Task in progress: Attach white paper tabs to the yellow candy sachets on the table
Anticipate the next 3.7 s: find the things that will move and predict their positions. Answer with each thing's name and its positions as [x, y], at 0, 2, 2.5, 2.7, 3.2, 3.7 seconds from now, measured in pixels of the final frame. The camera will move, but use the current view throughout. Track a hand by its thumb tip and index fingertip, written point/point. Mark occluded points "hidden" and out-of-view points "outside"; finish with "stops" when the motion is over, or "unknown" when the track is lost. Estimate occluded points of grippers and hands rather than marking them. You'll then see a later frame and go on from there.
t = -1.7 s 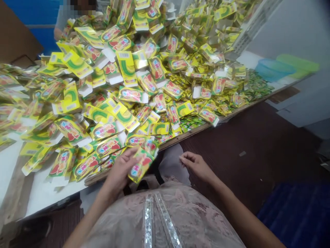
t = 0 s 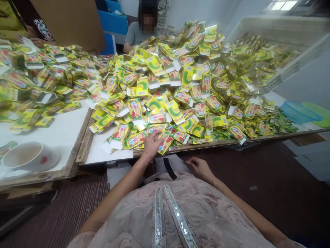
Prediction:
yellow candy carton with watermelon print: [165, 144] hidden [167, 143] [180, 147] [172, 149] [168, 145]
small yellow pineapple candy sachet: hidden [198, 169] [213, 163] [222, 144] [183, 133] hidden
right hand: [187, 161]/[189, 166] [199, 165]/[196, 164] [214, 160]/[212, 161] [222, 144]/[218, 141] [182, 137]/[184, 139] [186, 122]/[184, 123]

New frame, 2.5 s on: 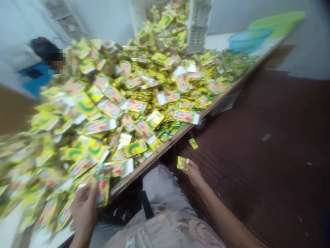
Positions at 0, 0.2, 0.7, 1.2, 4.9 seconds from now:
yellow candy carton with watermelon print: [103, 190] [108, 193] [90, 209] [89, 204] hidden
small yellow pineapple candy sachet: [183, 164] [150, 158] [95, 182] hidden hidden
left hand: [98, 184]/[96, 184] [101, 188]/[100, 184] [83, 201]/[89, 197] [84, 194]/[90, 187] unknown
right hand: [181, 161]/[183, 161] [146, 161]/[149, 155] [91, 190]/[101, 185] [89, 168]/[96, 165] unknown

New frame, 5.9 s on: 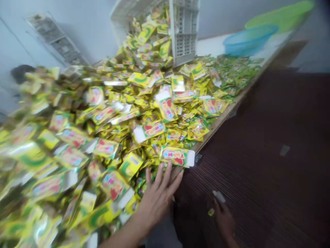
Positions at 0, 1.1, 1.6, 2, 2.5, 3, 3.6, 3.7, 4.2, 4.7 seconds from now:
small green candy sachet: [211, 212] [136, 201] outside outside hidden hidden hidden hidden hidden hidden
small yellow pineapple candy sachet: hidden hidden hidden hidden hidden [57, 236] [76, 237] [79, 238] [92, 239] [92, 238]
left hand: [172, 190]/[183, 173] outside/[99, 243] outside outside outside/[66, 227] outside/[69, 234] outside/[72, 232] outside/[74, 231] outside/[77, 231] outside/[73, 240]
right hand: [220, 196]/[219, 199] [130, 201]/[135, 192] [85, 246]/[87, 244] outside [115, 136]/[117, 138] [52, 227]/[70, 217] [59, 220]/[70, 214] [66, 217]/[72, 214] [89, 240]/[92, 222] [87, 242]/[91, 235]

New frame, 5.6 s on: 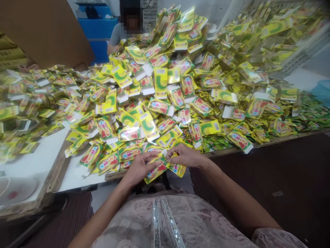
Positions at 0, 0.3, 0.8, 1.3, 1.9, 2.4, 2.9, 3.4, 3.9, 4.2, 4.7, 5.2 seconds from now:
small yellow pineapple candy sachet: [177, 167] [181, 163] [171, 154] hidden hidden hidden hidden hidden hidden hidden hidden hidden
yellow candy carton with watermelon print: [156, 152] [156, 152] [156, 152] [156, 152] [156, 152] [156, 152] [156, 152] [166, 167] [173, 161] [171, 160] [167, 172] [170, 167]
small yellow pineapple candy sachet: hidden hidden hidden hidden hidden hidden hidden hidden [197, 148] [199, 144] [183, 162] [182, 156]
left hand: [163, 162]/[163, 155] [162, 161]/[160, 155] [163, 160]/[162, 154] [161, 157]/[160, 151] [160, 157]/[161, 152] [162, 168]/[163, 166] [13, 85]/outside [178, 160]/[175, 157] [179, 156]/[171, 153] [174, 154]/[169, 152] [175, 164]/[173, 162] [177, 161]/[171, 155]
right hand: [169, 161]/[169, 163] [173, 156]/[174, 155] [165, 147]/[167, 149] [168, 148]/[167, 142] [163, 155]/[164, 145] [165, 154]/[165, 145] unknown

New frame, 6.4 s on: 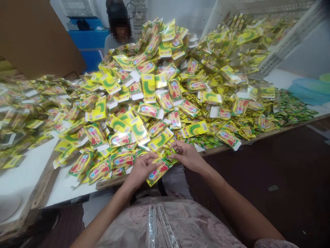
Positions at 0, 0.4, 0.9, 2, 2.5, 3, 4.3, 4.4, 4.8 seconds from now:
yellow candy carton with watermelon print: [158, 172] [157, 171] [157, 164] [159, 160] [156, 161] [154, 165] [154, 168] stops
small yellow pineapple candy sachet: hidden hidden hidden [185, 140] [186, 137] [166, 150] [169, 150] stops
left hand: [165, 166]/[159, 159] [162, 162]/[159, 157] [163, 158]/[161, 149] [160, 155]/[156, 146] [159, 155]/[156, 146] [158, 156]/[157, 148] [160, 161]/[162, 151] stops
right hand: [169, 156]/[172, 151] [169, 153]/[171, 147] [162, 149]/[165, 145] [187, 142]/[183, 143] [184, 137]/[184, 131] [168, 148]/[171, 149] [164, 154]/[166, 155] [164, 152]/[166, 151] [164, 152]/[165, 150]

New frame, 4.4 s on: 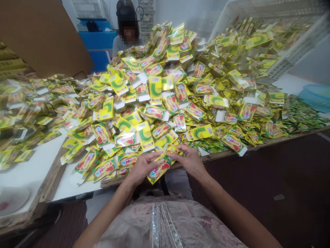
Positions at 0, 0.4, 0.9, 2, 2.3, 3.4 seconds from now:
yellow candy carton with watermelon print: [128, 161] [128, 161] [128, 161] [128, 161] [128, 161] [162, 157]
right hand: [169, 155]/[170, 154] [168, 155]/[169, 152] [170, 152]/[169, 157] [165, 155]/[164, 152] [167, 161]/[168, 156] [195, 153]/[193, 144]

